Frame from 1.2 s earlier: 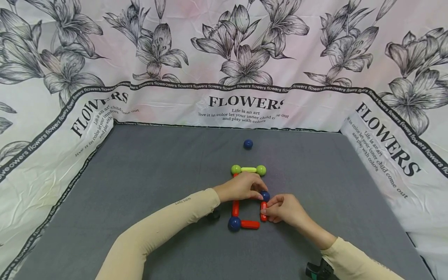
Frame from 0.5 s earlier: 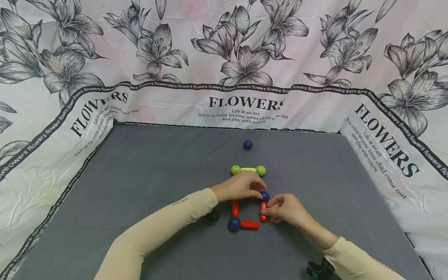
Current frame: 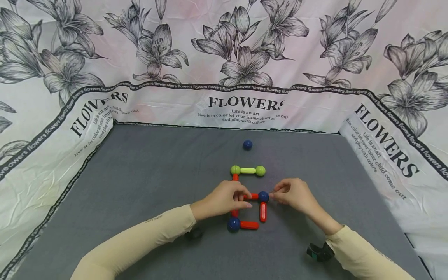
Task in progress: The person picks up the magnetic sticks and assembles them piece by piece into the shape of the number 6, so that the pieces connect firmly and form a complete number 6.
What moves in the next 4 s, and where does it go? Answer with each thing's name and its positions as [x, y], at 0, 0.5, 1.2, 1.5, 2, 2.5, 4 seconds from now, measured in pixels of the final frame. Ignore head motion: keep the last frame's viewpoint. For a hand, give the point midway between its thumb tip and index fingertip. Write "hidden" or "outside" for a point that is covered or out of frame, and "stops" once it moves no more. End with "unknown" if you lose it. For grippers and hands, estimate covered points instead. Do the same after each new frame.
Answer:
blue magnetic ball: [247, 145] [247, 145] [248, 145] [247, 145] [249, 145] [253, 157] [267, 218]
left hand: [255, 203] [248, 224] stops
right hand: [274, 192] [265, 152] [251, 143] [250, 144] [252, 143] [256, 156] [270, 215]

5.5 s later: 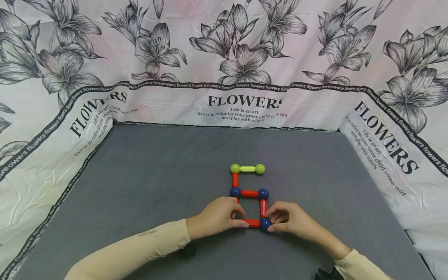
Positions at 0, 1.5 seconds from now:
left hand: [250, 220] [268, 193]

